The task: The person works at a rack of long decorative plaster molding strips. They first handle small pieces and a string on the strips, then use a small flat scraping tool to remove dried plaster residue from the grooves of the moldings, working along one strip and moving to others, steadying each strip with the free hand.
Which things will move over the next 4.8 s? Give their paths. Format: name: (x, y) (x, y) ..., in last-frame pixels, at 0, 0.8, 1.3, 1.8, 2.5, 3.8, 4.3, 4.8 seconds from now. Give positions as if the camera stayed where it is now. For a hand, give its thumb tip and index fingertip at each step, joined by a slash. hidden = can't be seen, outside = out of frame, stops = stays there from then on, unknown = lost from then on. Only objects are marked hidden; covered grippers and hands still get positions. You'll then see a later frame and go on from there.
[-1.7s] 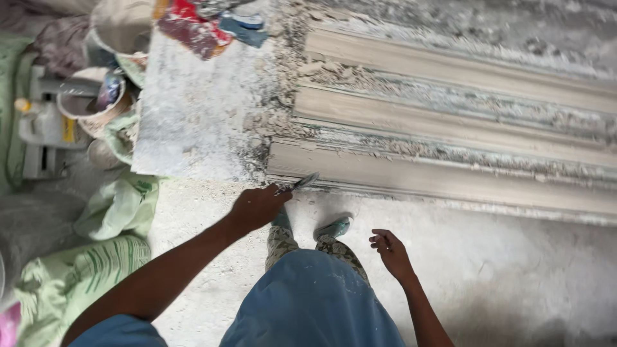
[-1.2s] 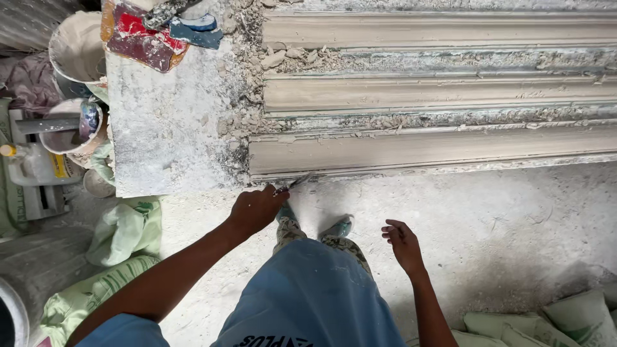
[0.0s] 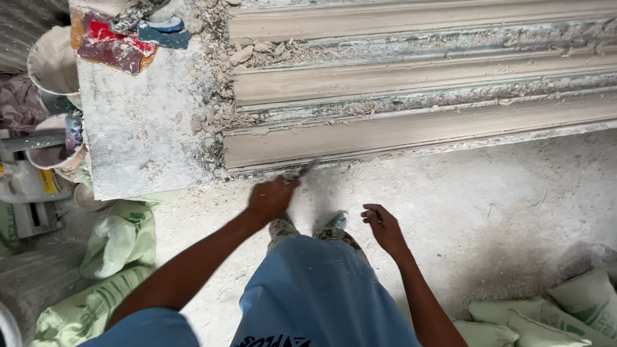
small metal scraper with purple handle: (302, 172) (386, 159) (365, 161) (412, 155) (470, 150) (585, 134) (595, 131) (604, 130)
left hand: (291, 192)/(300, 182) (372, 171)/(376, 167) (355, 176)/(360, 170) (405, 170)/(411, 163) (463, 162)/(468, 157) (580, 145)/(580, 141) (584, 142)/(584, 139) (595, 142)/(593, 138)
right hand: (368, 213)/(363, 208) (387, 217)/(382, 212) (412, 219)/(404, 214) (471, 193)/(463, 188) (495, 207)/(487, 201) (603, 193)/(596, 187) (610, 161)/(602, 156) outside/(616, 152)

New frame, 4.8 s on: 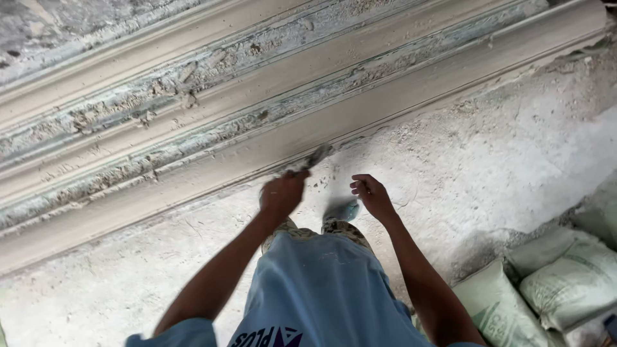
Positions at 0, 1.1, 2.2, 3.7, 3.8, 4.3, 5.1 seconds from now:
small metal scraper with purple handle: (312, 160) (386, 131) (418, 114) (502, 85) (490, 88) (528, 70) (507, 95)
left hand: (298, 180)/(304, 173) (381, 146)/(389, 139) (414, 132)/(418, 123) (496, 101)/(497, 95) (495, 102)/(495, 96) (535, 82)/(531, 83) (506, 106)/(516, 90)
right hand: (355, 181)/(350, 176) (415, 157)/(411, 152) (486, 125)/(476, 121) (547, 74)/(512, 86) (556, 70)/(521, 80) (580, 57)/(549, 61) (587, 34)/(553, 33)

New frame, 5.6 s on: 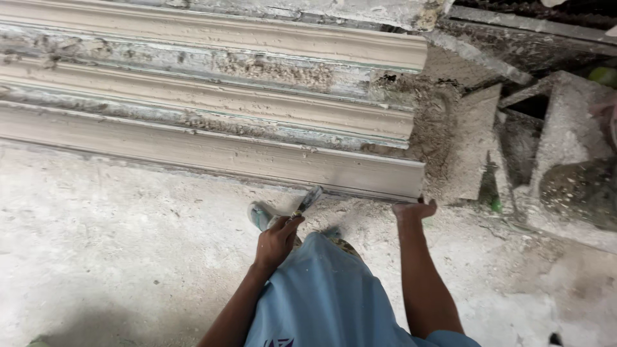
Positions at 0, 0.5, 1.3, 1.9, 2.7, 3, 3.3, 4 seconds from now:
small metal scraper with purple handle: (304, 205) (300, 184) (136, 237) (12, 247) outside outside outside outside
left hand: (295, 228)/(301, 218) (292, 206)/(297, 196) (144, 252)/(128, 242) (19, 255)/(8, 254) outside outside outside outside
right hand: (438, 197)/(421, 180) (428, 182)/(414, 166) (198, 216)/(210, 227) (46, 211)/(54, 213) outside outside outside outside

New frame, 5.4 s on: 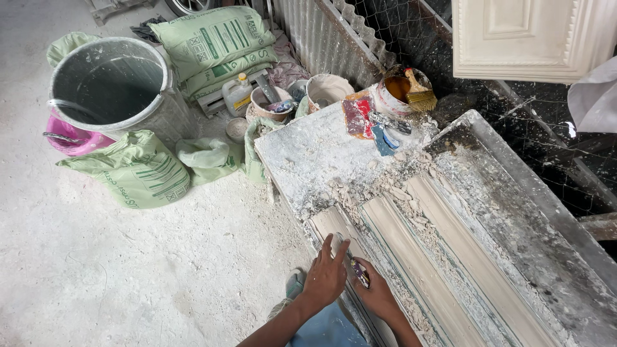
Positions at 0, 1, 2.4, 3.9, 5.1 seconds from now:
small metal scraper with purple handle: (353, 264) (363, 276) (363, 258) (352, 226) (329, 228)
left hand: (342, 270)/(345, 239) (352, 275)/(356, 256) (349, 248)/(348, 244) (346, 247)/(340, 222) (327, 242)/(327, 234)
right hand: (352, 278)/(354, 258) (363, 293)/(368, 271) (357, 262)/(358, 247) (355, 231)/(356, 239) (344, 255)/(340, 241)

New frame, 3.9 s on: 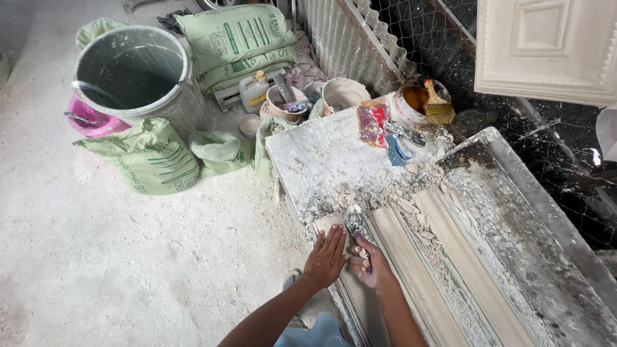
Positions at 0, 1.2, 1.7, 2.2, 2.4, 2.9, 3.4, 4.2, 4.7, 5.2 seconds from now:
small metal scraper with purple handle: (357, 234) (333, 233) (335, 207) (358, 224) (383, 274) (350, 222) (354, 255) (352, 257) (396, 329) outside
left hand: (349, 254)/(344, 229) (330, 248)/(331, 239) (323, 215)/(327, 205) (348, 225)/(353, 220) (373, 266)/(374, 263) (341, 221)/(354, 221) (342, 237)/(349, 244) (342, 250)/(355, 263) (387, 324)/(387, 322) outside
right hand: (359, 239)/(359, 247) (346, 263)/(343, 248) (382, 346)/(395, 334) outside outside outside outside outside stops

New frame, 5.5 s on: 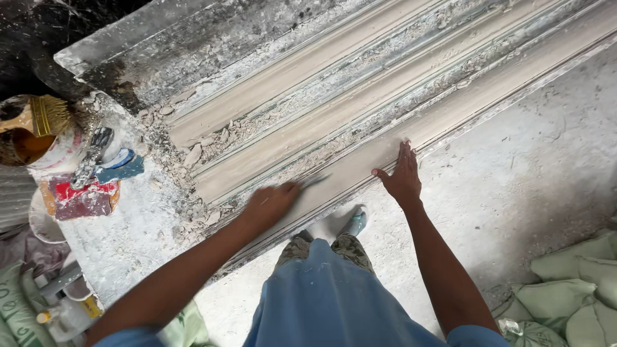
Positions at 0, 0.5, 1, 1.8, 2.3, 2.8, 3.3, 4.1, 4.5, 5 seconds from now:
small metal scraper with purple handle: (305, 185) (410, 122) (312, 163) (369, 125) (381, 139) (498, 76) (392, 120) (399, 109) (510, 52) (485, 71)
left hand: (292, 196)/(301, 183) (399, 129)/(401, 123) (310, 169)/(303, 169) (372, 133)/(358, 136) (364, 153)/(377, 132) (486, 87)/(481, 88) (390, 128)/(380, 124) (402, 112)/(390, 114) (504, 61)/(498, 59) (464, 88)/(478, 70)
right hand: (368, 170)/(408, 137) (368, 172)/(408, 143) (360, 176)/(397, 149) (441, 118)/(484, 87) (446, 121)/(484, 93) (449, 125)/(484, 97) (438, 129)/(472, 106) (516, 78)/(552, 51) (526, 71)/(562, 43) (523, 78)/(560, 51)

